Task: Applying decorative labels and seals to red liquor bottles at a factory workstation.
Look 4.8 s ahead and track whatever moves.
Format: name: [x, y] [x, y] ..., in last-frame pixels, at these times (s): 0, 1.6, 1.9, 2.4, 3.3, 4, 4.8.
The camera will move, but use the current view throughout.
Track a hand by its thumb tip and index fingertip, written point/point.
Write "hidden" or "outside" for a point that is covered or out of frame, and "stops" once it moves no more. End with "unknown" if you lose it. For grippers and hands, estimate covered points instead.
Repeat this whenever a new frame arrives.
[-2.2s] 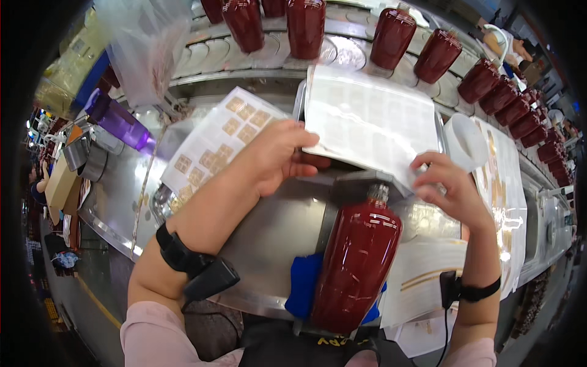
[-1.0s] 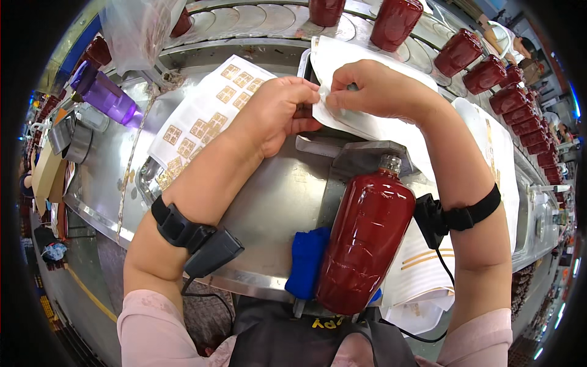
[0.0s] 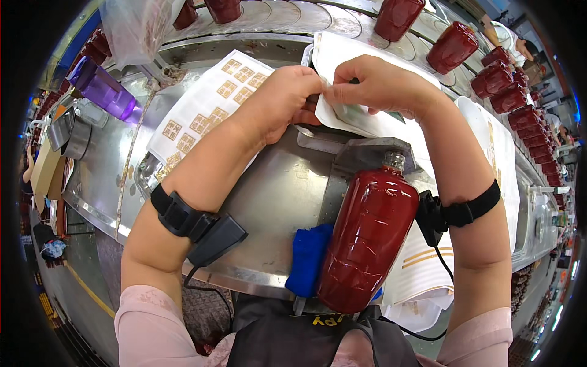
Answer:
white cover paper sheet: [383, 115] [368, 18] [447, 70] [480, 315] hidden hidden hidden
green plastic squeegee: hidden hidden [483, 110] [450, 329] hidden hidden hidden
left hand: [328, 82]/[328, 89] outside [257, 43]/[266, 40] [234, 175]/[246, 168] [294, 262]/[288, 245] [286, 262]/[284, 249] [310, 284]/[307, 239]
right hand: [326, 98]/[341, 101] [410, 37]/[405, 34] [488, 78]/[484, 62] [460, 327]/[460, 322] [473, 144]/[453, 132] [440, 104]/[452, 102] [459, 133]/[460, 130]

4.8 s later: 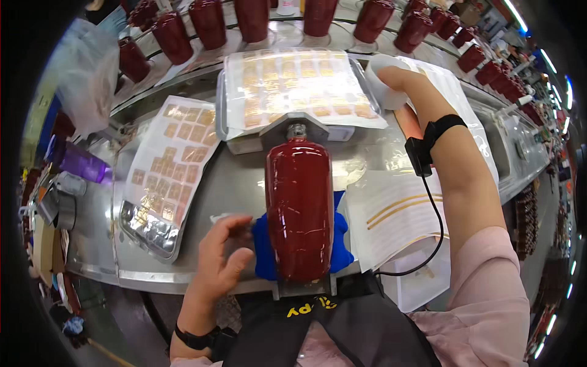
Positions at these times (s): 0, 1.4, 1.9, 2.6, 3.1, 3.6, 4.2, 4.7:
green plastic squeegee: hidden [336, 157] [332, 156] [336, 179] [335, 168] [337, 171] [338, 168] hidden
left hand: [255, 254]/[246, 219] [305, 211]/[264, 152] [304, 213]/[265, 151] [302, 208]/[263, 152] [302, 210]/[265, 153] [289, 161]/[283, 139] [290, 159]/[284, 142] [285, 192]/[265, 145]
right hand: [378, 87]/[379, 85] [303, 163]/[313, 156] [300, 164]/[313, 155] [311, 211]/[301, 175] [311, 202]/[309, 159] [312, 203]/[307, 163] [312, 201]/[310, 160] [324, 194]/[331, 149]

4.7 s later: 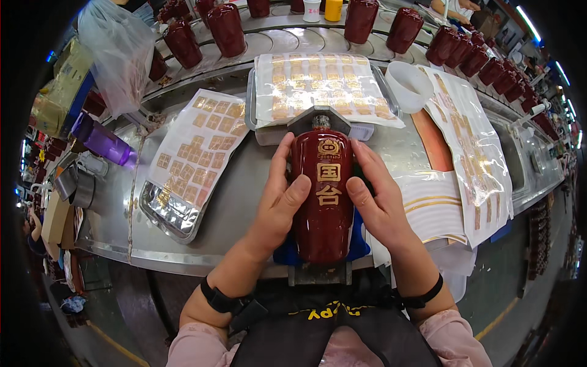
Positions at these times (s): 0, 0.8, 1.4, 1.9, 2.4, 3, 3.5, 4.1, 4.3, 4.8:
green plastic squeegee: hidden hidden hidden [380, 157] [354, 190] [348, 200] [353, 199] [368, 202] [370, 210] [365, 192]
left hand: [310, 176]/[293, 136] [311, 163]/[300, 131] [328, 185]/[334, 151] [291, 137]/[298, 113] [312, 236]/[311, 182] [315, 243]/[319, 195] [323, 194]/[300, 153] [327, 184]/[301, 147] [325, 184]/[298, 145] [314, 186]/[296, 148]

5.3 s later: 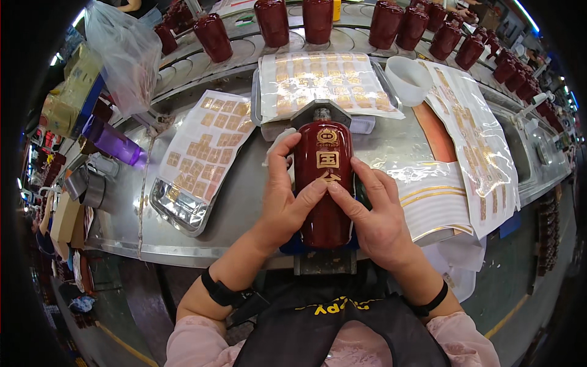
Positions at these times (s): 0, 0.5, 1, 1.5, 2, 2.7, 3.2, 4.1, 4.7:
green plastic squeegee: [360, 191] [362, 183] [363, 185] [369, 184] [375, 183] [366, 201] [377, 200] [380, 197] [361, 174]
gold logo decal: [327, 160] [329, 159] [329, 160] [327, 161] [326, 163] [326, 161] [326, 161] [326, 133] [323, 162]
left hand: [317, 179]/[296, 140] [319, 175]/[299, 138] [322, 210]/[320, 174] [326, 165]/[314, 120] [323, 153]/[313, 124] [318, 195]/[302, 161] [317, 170]/[313, 163] [307, 143]/[307, 135] [310, 163]/[298, 145]
right hand: [357, 212]/[334, 184] [359, 206]/[335, 175] [360, 206]/[338, 178] [367, 202]/[353, 168] [372, 196]/[370, 164] [368, 187]/[362, 174] [383, 184]/[375, 169] [386, 182]/[378, 167] [359, 194]/[335, 162]

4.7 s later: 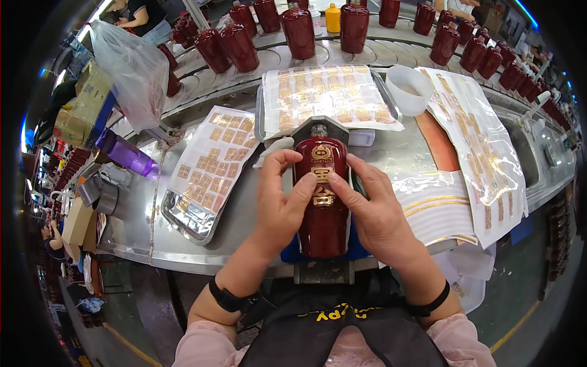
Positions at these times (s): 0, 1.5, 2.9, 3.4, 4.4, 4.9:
green plastic squeegee: [358, 186] [360, 168] [397, 157] [433, 68] [429, 87] [355, 154]
gold logo decal: [322, 175] [326, 177] [345, 167] [401, 90] [391, 103] [330, 177]
left hand: [308, 177]/[297, 160] [308, 155]/[312, 135] [330, 172]/[327, 169] [304, 167]/[304, 142] [303, 179]/[296, 152] [331, 197]/[292, 153]
right hand: [357, 206]/[331, 176] [359, 154]/[349, 139] [367, 165]/[368, 149] [407, 68]/[412, 68] [402, 88]/[409, 88] [332, 156]/[338, 150]

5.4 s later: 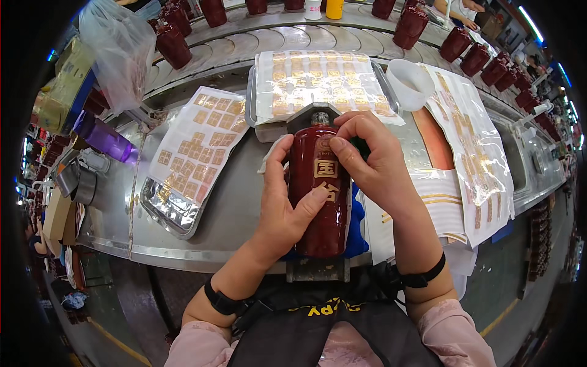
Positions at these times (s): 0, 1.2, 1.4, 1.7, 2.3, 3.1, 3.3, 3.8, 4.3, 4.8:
green plastic squeegee: [360, 147] [362, 154] [362, 152] [362, 155] [361, 155] [363, 176] [360, 176] [360, 180] [373, 159] [354, 167]
left hand: [324, 191]/[293, 140] [312, 139]/[307, 127] [314, 138]/[310, 128] unknown
right hand: [336, 141]/[343, 138] [337, 178]/[338, 144] [337, 177]/[338, 144] [335, 178]/[337, 144] [334, 180]/[336, 145] [346, 178]/[350, 141] [343, 177]/[351, 139] [334, 186]/[351, 138] [371, 152]/[373, 121] [359, 147]/[353, 139]

